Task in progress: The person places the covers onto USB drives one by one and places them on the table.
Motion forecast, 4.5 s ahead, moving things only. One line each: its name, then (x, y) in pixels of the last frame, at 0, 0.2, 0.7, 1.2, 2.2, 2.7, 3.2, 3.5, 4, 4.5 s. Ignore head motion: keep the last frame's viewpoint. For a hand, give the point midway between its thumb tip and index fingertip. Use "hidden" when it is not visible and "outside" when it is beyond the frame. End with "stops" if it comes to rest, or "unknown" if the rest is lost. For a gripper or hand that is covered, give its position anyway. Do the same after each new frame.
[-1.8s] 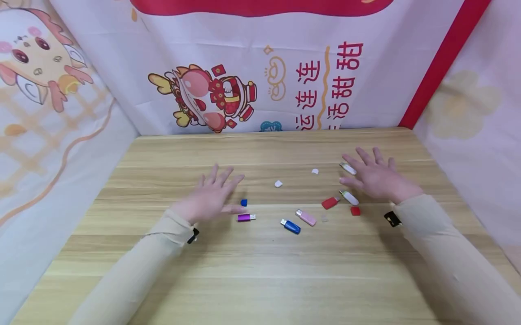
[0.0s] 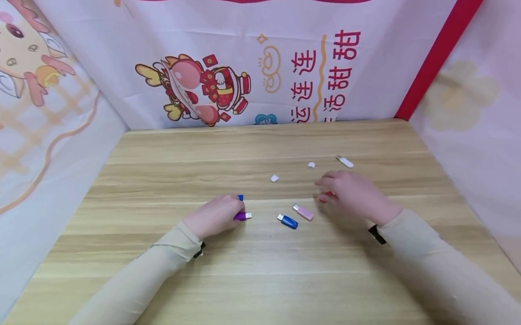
purple USB drive: (242, 216) (242, 214) (230, 196) (210, 200) (204, 209) (208, 210) (215, 213) (219, 215) (224, 217) (236, 214)
left hand: (236, 220) (236, 218) (226, 203) (206, 206) (201, 214) (206, 217) (213, 220) (218, 221) (221, 222) (233, 219)
right hand: (314, 192) (324, 183) (328, 184) (308, 189) (316, 212) (319, 213) (321, 215) (322, 213) (308, 209) (299, 208)

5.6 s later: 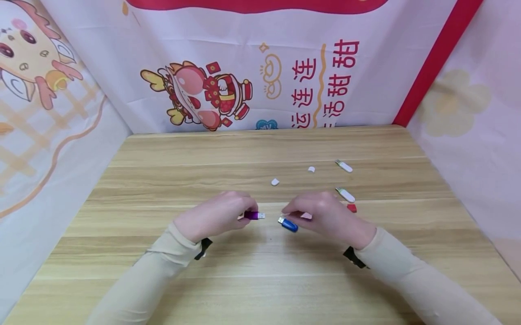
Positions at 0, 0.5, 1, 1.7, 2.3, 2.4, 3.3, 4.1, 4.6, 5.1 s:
purple USB drive: (253, 215) (261, 216) (262, 215) (267, 211) (271, 205) (272, 205) (273, 199) (274, 202) (271, 186) (268, 163)
clear USB cap: (282, 214) (277, 217) (275, 215) (277, 211) (280, 205) (280, 205) (282, 201) (282, 202) (279, 186) (273, 163)
left hand: (251, 221) (258, 221) (260, 220) (265, 216) (270, 208) (270, 208) (268, 203) (267, 203) (268, 190) (262, 168)
right hand: (281, 219) (278, 223) (276, 222) (273, 218) (276, 207) (276, 207) (276, 203) (275, 204) (272, 187) (269, 164)

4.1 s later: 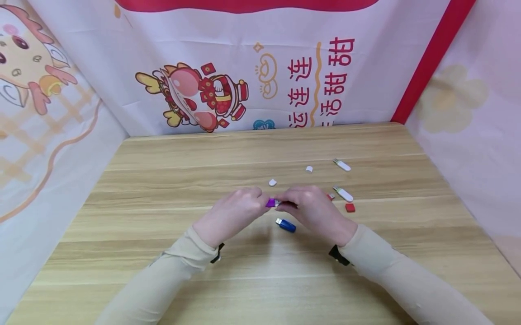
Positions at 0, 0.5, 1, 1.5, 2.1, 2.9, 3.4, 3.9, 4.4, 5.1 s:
purple USB drive: (269, 203) (267, 187) (264, 164) stops
clear USB cap: (278, 203) (275, 187) (270, 163) stops
blue USB cap: hidden hidden (238, 204) (238, 204) (238, 204) (238, 204) (237, 204) (238, 204) (243, 209) (263, 222)
left hand: (262, 204) (264, 192) (258, 168) (257, 167) (244, 166) (233, 204) (237, 207) (237, 209) (242, 213) (262, 227)
right hand: (271, 206) (268, 189) (266, 165) (263, 165) (271, 165) (283, 225) (282, 232) (280, 230) (280, 231) (277, 226)

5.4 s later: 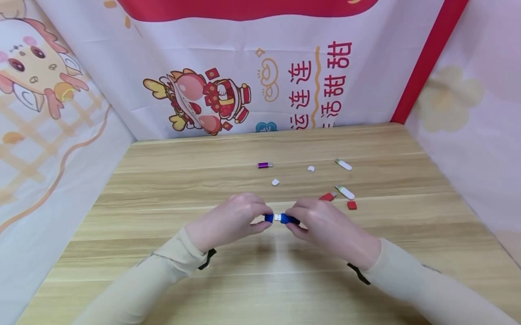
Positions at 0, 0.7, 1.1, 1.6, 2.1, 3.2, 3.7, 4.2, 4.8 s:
blue USB drive: (287, 218) (287, 220) (286, 220) (283, 219) (280, 218) (268, 181) (267, 168) (265, 174) (270, 173)
blue USB cap: (269, 218) (271, 219) (275, 220) (273, 218) (271, 217) (260, 181) (260, 169) (260, 173) (260, 175)
left hand: (268, 223) (272, 223) (273, 224) (273, 224) (273, 222) (260, 187) (260, 172) (258, 176) (265, 166)
right hand: (281, 222) (281, 224) (280, 225) (279, 225) (277, 223) (264, 184) (263, 171) (262, 173) (297, 149)

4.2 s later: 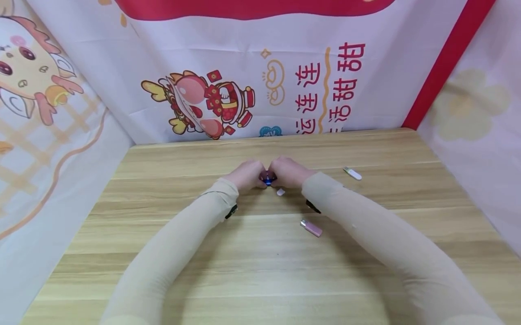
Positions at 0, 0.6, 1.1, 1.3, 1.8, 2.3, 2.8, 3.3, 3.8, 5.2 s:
white USB drive with green band: (359, 206) (359, 206) (359, 206) (359, 206) (359, 206) (358, 205) (359, 205) (359, 202) (347, 207) (302, 244)
white USB cap: (280, 192) (280, 192) (280, 192) (282, 192) (283, 193) (284, 194) (284, 196) (284, 198) (275, 212) (279, 242)
left hand: (263, 184) (271, 176) (278, 191) (276, 194) (279, 195) (281, 194) (282, 196) (281, 199) (275, 216) (277, 244)
right hand: (267, 182) (305, 158) (342, 176) (348, 187) (354, 202) (353, 208) (356, 208) (355, 206) (341, 210) (300, 245)

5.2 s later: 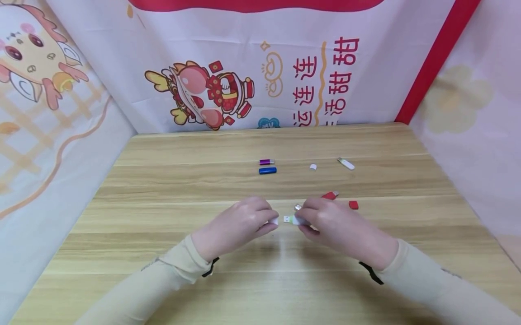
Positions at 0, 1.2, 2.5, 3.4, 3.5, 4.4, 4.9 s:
white USB drive with green band: (296, 220) (294, 226) (292, 222) (291, 215) (292, 213) (288, 216) (281, 208)
white USB cap: (275, 221) (281, 227) (281, 222) (281, 216) (281, 214) (275, 216) (272, 209)
left hand: (274, 222) (278, 228) (279, 225) (278, 216) (278, 214) (275, 218) (270, 212)
right hand: (294, 223) (292, 229) (289, 226) (288, 218) (290, 216) (288, 219) (281, 212)

